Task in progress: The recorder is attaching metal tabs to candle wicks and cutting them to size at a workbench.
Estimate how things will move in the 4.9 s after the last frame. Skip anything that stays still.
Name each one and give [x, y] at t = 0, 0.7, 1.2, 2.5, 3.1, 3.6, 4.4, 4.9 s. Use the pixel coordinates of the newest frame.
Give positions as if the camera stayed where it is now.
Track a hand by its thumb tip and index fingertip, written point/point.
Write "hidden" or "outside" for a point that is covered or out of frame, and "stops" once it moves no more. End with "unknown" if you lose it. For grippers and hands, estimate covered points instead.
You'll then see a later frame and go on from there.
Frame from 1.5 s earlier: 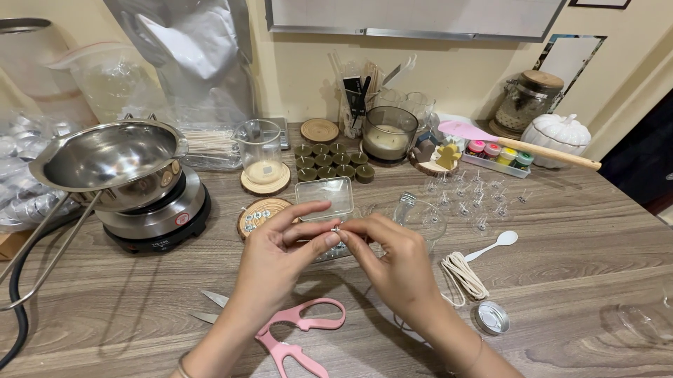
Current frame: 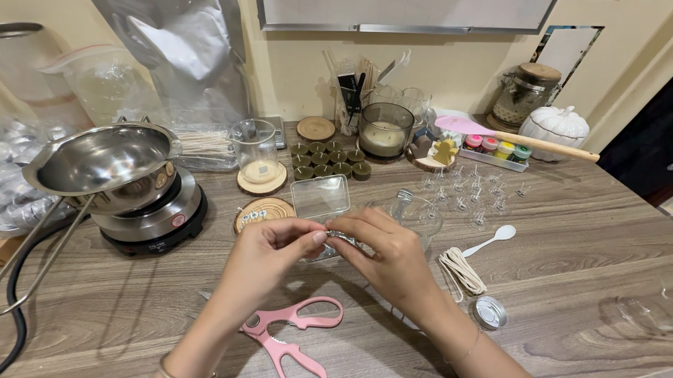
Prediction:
pink-handled scissors: [267, 330] [267, 330] [267, 330] [267, 330] [267, 330] [278, 336] [345, 281] [346, 292]
short wick with metal tab: [330, 233] [332, 228] [332, 227] [319, 225] [316, 236] [312, 227] [314, 218] [317, 216]
long white wick string: [404, 318] [399, 311] [397, 309] [386, 316] [388, 315] [395, 312] [391, 300] [395, 300]
left hand: [318, 236]/[326, 230] [329, 247]/[334, 232] [325, 234]/[332, 230] [317, 232]/[324, 222] [320, 248]/[326, 240] [310, 230]/[319, 226] [312, 224]/[320, 214] [316, 223]/[323, 213]
right hand: [332, 243]/[332, 223] [340, 237]/[338, 218] [340, 236]/[338, 220] [349, 229]/[342, 239] [341, 251]/[338, 231] [318, 364]/[319, 319] [337, 319]/[334, 307] [343, 336]/[344, 313]

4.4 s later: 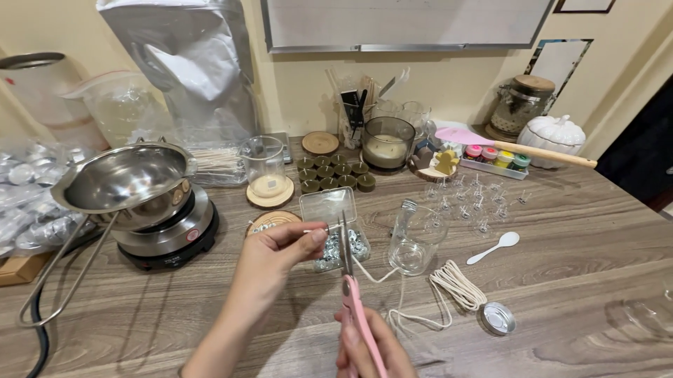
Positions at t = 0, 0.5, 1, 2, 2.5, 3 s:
pink-handled scissors: [351, 291] [353, 302] [349, 284] [351, 282] [349, 283] [320, 304]
short wick with metal tab: [320, 230] [323, 228] [329, 240] [329, 247] [327, 247] [259, 212]
left hand: [319, 236]/[325, 227] [322, 235]/[328, 226] [333, 247]/[335, 236] [326, 252]/[330, 241] [325, 255]/[327, 245] [264, 218]/[259, 213]
right hand: [345, 329]/[342, 317] [352, 346]/[351, 323] [341, 326]/[341, 306] [344, 323]/[340, 306] [343, 318]/[344, 294] [330, 350]/[334, 313]

